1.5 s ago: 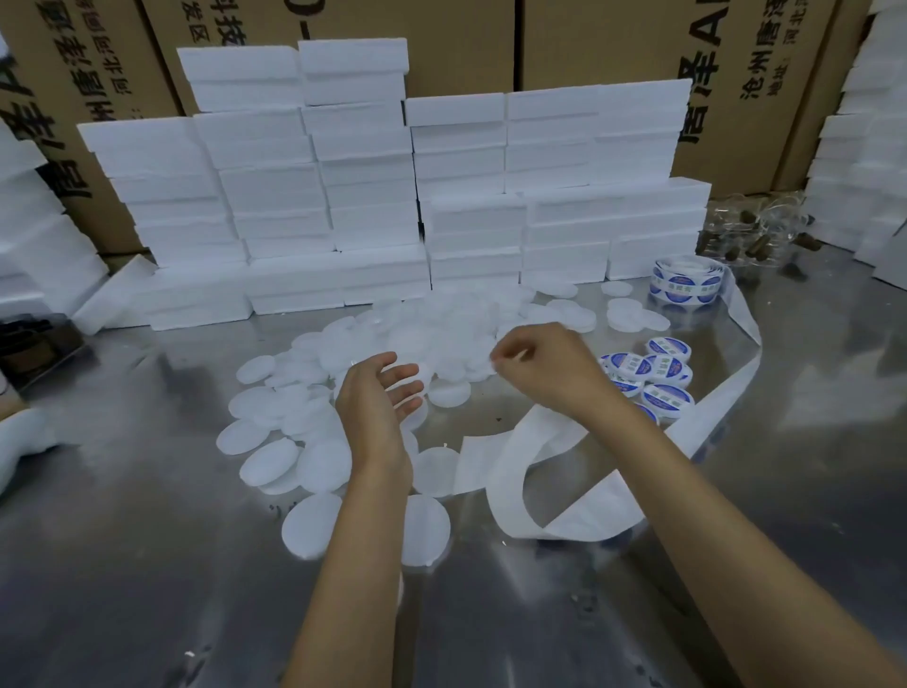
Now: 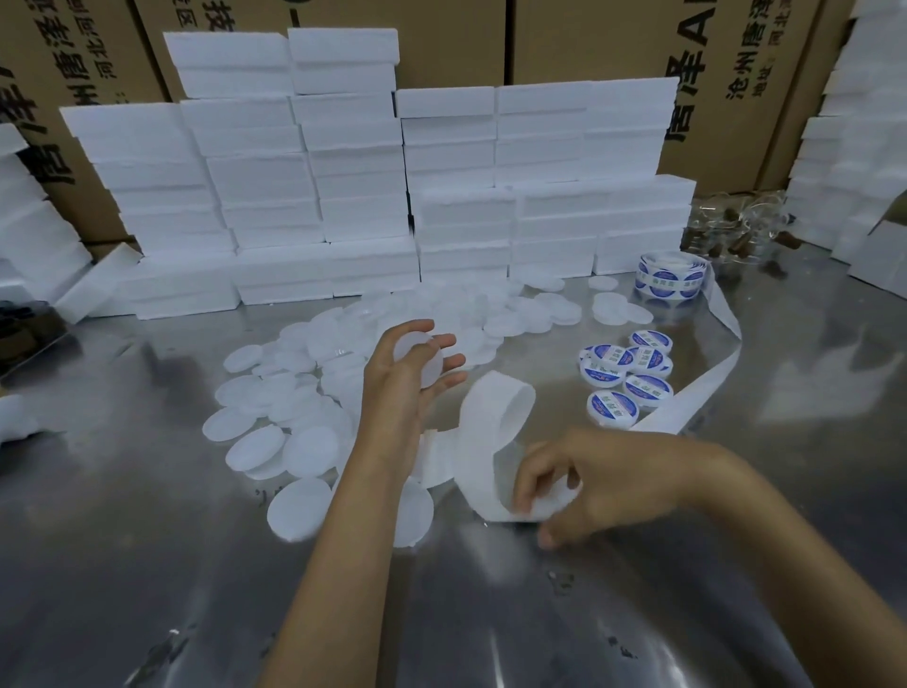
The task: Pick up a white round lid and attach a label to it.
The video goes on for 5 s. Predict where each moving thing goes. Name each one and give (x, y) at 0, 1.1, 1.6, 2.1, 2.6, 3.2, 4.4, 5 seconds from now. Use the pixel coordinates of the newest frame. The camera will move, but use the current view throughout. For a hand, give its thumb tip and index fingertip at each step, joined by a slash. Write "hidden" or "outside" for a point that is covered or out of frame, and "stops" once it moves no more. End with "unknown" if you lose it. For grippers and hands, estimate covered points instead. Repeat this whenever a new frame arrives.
white round lid: (418, 359) (446, 371) (440, 377) (445, 383) (431, 371) (447, 348) (457, 336) (494, 344)
blue and white round label: hidden (496, 405) (494, 412) (494, 403) (540, 353) (457, 340) (458, 335) (495, 343)
blue and white round label: hidden (542, 435) (537, 444) (532, 452) (527, 461) stops
white label backing strip: (546, 499) (528, 424) (518, 435) (516, 431) (504, 439) stops
left hand: (435, 347)/(437, 327) (493, 372)/(474, 352) (481, 379)/(463, 359) (475, 385)/(461, 363) (437, 332)/(443, 340) (392, 315)/(453, 316) (410, 312)/(460, 308) (447, 312)/(500, 310)
right hand: (532, 541)/(519, 516) (496, 378)/(501, 380) (488, 403)/(482, 385) (498, 387)/(501, 382) (541, 350)/(558, 341) (452, 347)/(472, 321) (439, 345)/(484, 354) (468, 327)/(509, 376)

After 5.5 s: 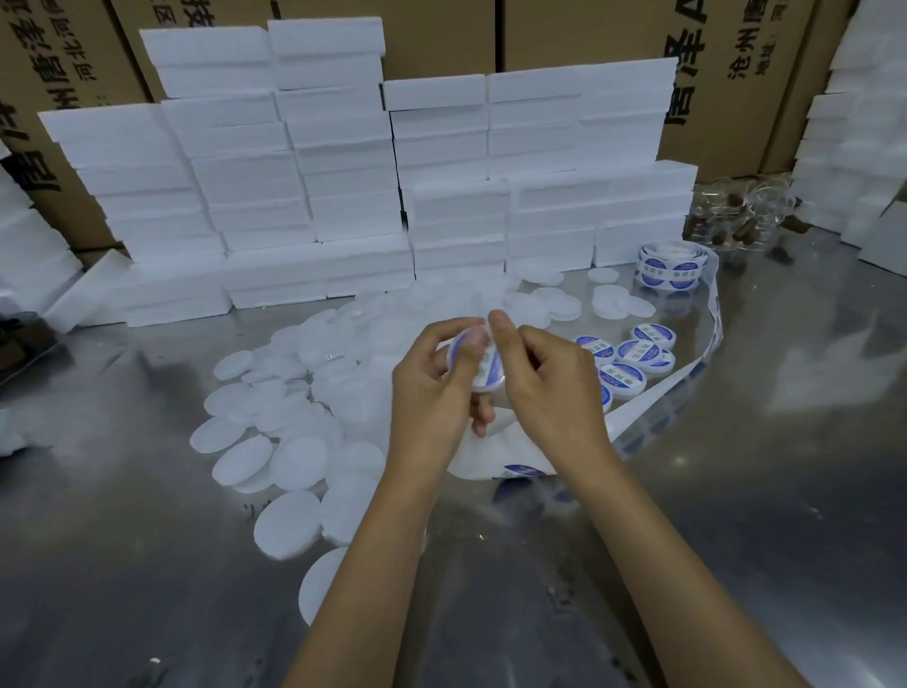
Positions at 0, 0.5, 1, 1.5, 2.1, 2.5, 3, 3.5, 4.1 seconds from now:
white round lid: (478, 359) (487, 344) (613, 349) (613, 362) (613, 380) stops
white round lid: (421, 470) (421, 470) (421, 470) (421, 470) (406, 466) (419, 372) (418, 362) (391, 346) (434, 375)
blue and white round label: (478, 359) (487, 343) (613, 348) (613, 361) (613, 379) stops
blue and white round label: (523, 470) (523, 470) (523, 470) (523, 470) (523, 470) (523, 470) (523, 470) (496, 420) (491, 406)
white label backing strip: (507, 451) (507, 451) (507, 451) (507, 451) (507, 451) (483, 424) (526, 427) (514, 420) (515, 411)
left hand: (477, 331)/(485, 331) (513, 364)/(495, 306) (407, 347)/(410, 319) (361, 356)/(372, 339) (351, 356)/(362, 345) (406, 333)/(432, 325) (429, 351)/(437, 332) (404, 335)/(403, 309) (470, 365)/(456, 344)
right hand: (496, 318)/(525, 383) (504, 314)/(530, 375) (638, 326)/(640, 382) (601, 324)/(605, 345) (421, 467)/(413, 471) (453, 369)/(447, 375) (518, 336)/(517, 337) (505, 409)/(510, 415) (507, 385)/(492, 355)

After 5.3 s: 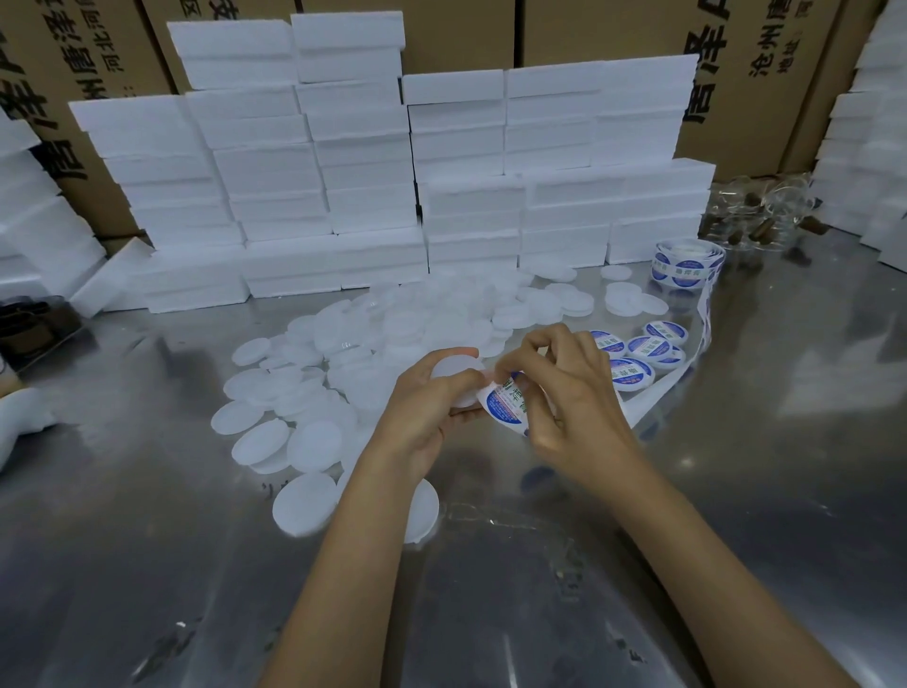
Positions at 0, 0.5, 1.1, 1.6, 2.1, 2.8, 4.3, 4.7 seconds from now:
white round lid: (458, 379) (448, 376) (455, 333) (466, 333) (465, 329) (489, 334) hidden hidden
blue and white round label: (507, 404) (547, 347) (455, 325) (466, 327) (465, 326) (489, 332) hidden hidden
blue and white round label: hidden (542, 433) (525, 447) (525, 447) hidden hidden hidden hidden
white label backing strip: (522, 411) (534, 412) (493, 434) stops
left hand: (490, 373)/(480, 354) (477, 374)/(465, 356) (388, 300)/(459, 300) (423, 304)/(470, 303) (424, 308)/(471, 302) (439, 303)/(492, 304) (382, 336)/(404, 321) (322, 348)/(344, 334)
right hand: (529, 389)/(502, 376) (553, 349)/(571, 343) (455, 335)/(476, 311) (458, 328)/(484, 311) (442, 333)/(505, 291) (464, 324)/(504, 364) (649, 334)/(664, 363) (616, 311)/(624, 321)

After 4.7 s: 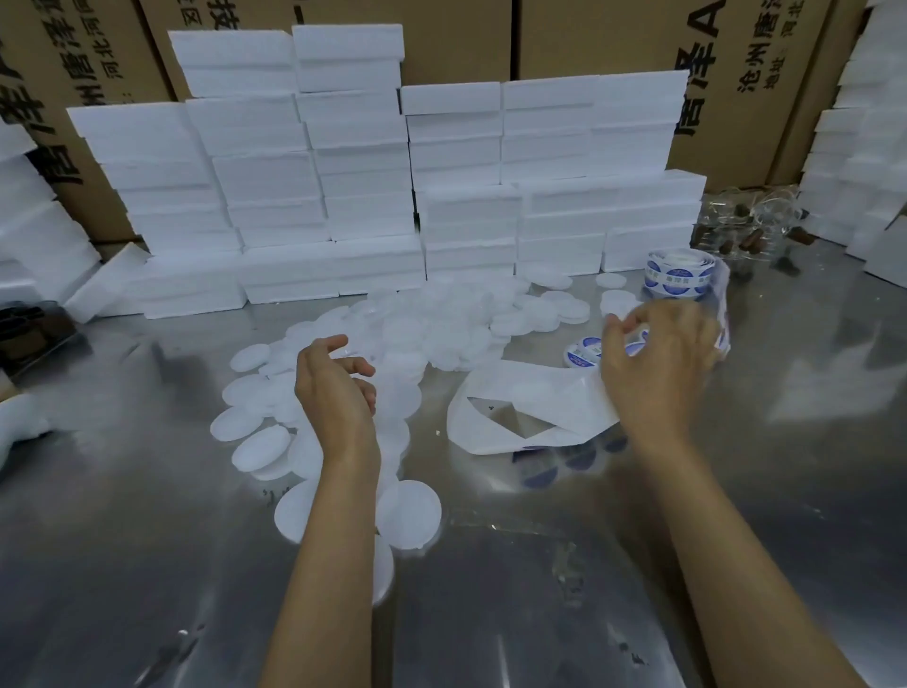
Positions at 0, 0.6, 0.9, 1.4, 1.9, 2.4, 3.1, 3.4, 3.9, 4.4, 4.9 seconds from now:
white round lid: (408, 514) (399, 517) (414, 449) (499, 359) (437, 351) (467, 365) (477, 371) (478, 374) (483, 387) (482, 359) (502, 361)
blue and white round label: hidden hidden hidden hidden hidden (521, 384) (528, 384) (528, 381) (557, 350) (504, 355) (502, 359)
white label backing strip: (541, 411) (541, 411) (541, 411) (541, 411) (532, 420) (545, 398) (550, 405) (550, 406) (553, 408) (555, 477) (555, 477)
left hand: (326, 354)/(348, 340) (325, 370)/(344, 350) (350, 362)/(371, 347) (515, 356)/(519, 334) (450, 351)/(450, 315) (494, 371)/(484, 337) (506, 384)/(495, 344) (505, 380)/(497, 345) (511, 401)/(500, 365) (426, 320)/(488, 330) (448, 319)/(504, 327)
right hand: (615, 318)/(623, 329) (408, 490)/(421, 481) (442, 413)/(443, 420) (487, 386)/(484, 385) (540, 453)/(519, 430) (526, 392)/(521, 385) (529, 378)/(520, 361) (530, 378)/(514, 359) (555, 364)/(558, 355) (503, 360)/(517, 338) (494, 359)/(513, 338)

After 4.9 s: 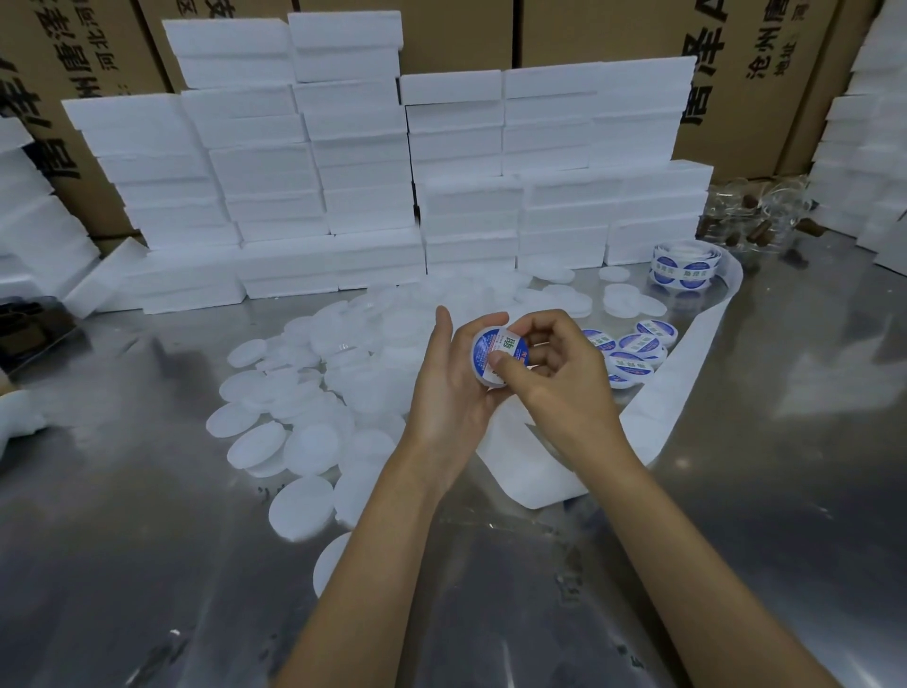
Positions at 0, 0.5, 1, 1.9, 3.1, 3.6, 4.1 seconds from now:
white round lid: (496, 357) (500, 352) (496, 344) (509, 349) (623, 324) (631, 348) (639, 375)
blue and white round label: (499, 355) (502, 351) (496, 342) (508, 349) (624, 323) (631, 347) (639, 374)
left hand: (443, 314)/(502, 322) (463, 318)/(509, 321) (451, 315)/(500, 316) (445, 317)/(502, 323) (492, 359)/(490, 312) (422, 338)/(440, 324) (361, 346)/(375, 329)
right hand: (491, 355)/(510, 333) (494, 350)/(510, 327) (483, 347)/(541, 315) (524, 334)/(530, 360) (626, 331)/(587, 352) (632, 356)/(618, 356) (546, 309)/(538, 320)

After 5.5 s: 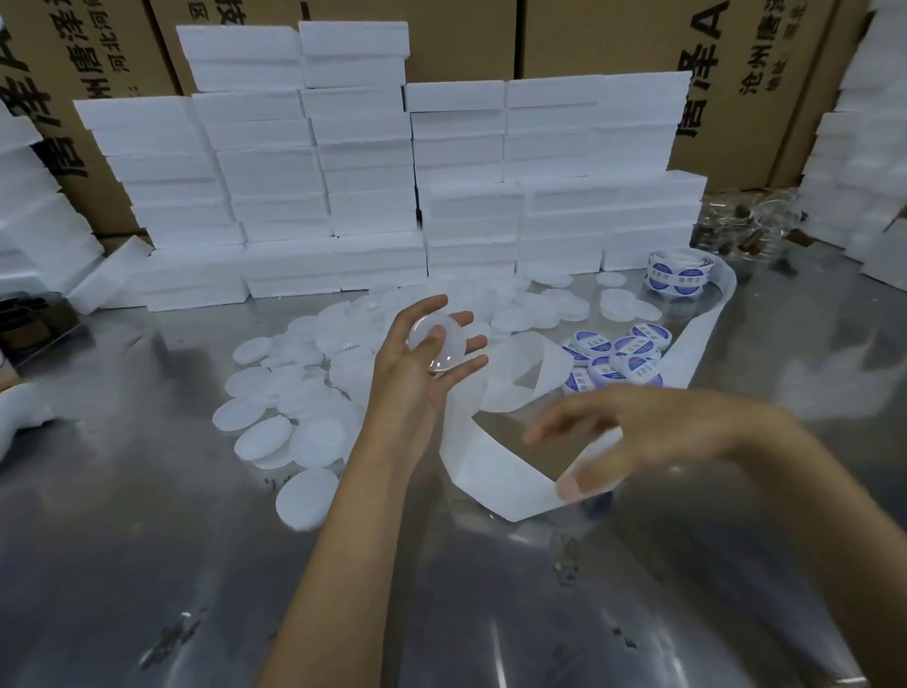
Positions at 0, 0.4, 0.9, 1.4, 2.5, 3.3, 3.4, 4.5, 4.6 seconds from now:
white round lid: (437, 343) (436, 341) (479, 380) (469, 389) (467, 362) (485, 358) (485, 358) (502, 362) (505, 364)
blue and white round label: hidden (567, 438) (538, 427) (520, 425) (488, 346) (489, 357) (490, 357) (504, 361) (506, 363)
white label backing strip: (531, 494) (533, 416) (548, 428) (541, 428) (518, 448) stops
left hand: (438, 328)/(448, 301) (456, 322)/(452, 299) (508, 390)/(504, 358) (495, 402)/(487, 366) (422, 326)/(478, 334) (450, 319)/(500, 328) (452, 319)/(501, 327) (455, 322)/(512, 331) (458, 323)/(514, 335)
right hand: (562, 490)/(527, 454) (529, 419)/(530, 422) (511, 395)/(510, 392) (514, 433)/(498, 413) (480, 353)/(488, 325) (481, 363)/(485, 332) (482, 363)/(486, 329) (489, 341)/(522, 393) (509, 336)/(525, 395)

